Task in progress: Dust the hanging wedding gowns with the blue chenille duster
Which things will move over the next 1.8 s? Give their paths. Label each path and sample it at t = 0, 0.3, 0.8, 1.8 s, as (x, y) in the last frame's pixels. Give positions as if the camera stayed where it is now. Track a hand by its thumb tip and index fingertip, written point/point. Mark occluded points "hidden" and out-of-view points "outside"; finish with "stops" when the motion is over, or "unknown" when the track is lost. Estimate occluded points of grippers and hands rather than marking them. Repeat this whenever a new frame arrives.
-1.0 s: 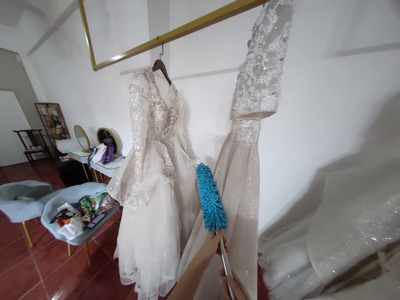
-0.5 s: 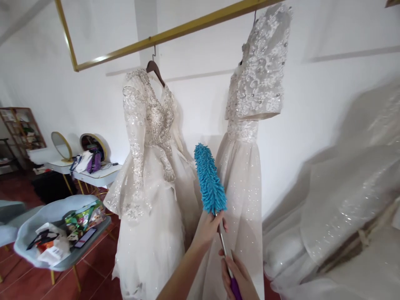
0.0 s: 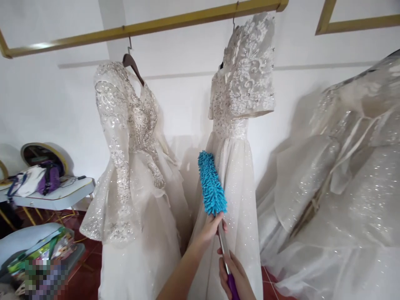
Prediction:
blue chenille duster with purple handle: (216, 203) (209, 213) (212, 191) (190, 218)
left hand: (224, 211)/(226, 222) (216, 222)/(218, 235) unknown
right hand: (225, 250)/(216, 252) (217, 258)/(210, 262) (219, 243)/(212, 244) (195, 256)/(193, 265)

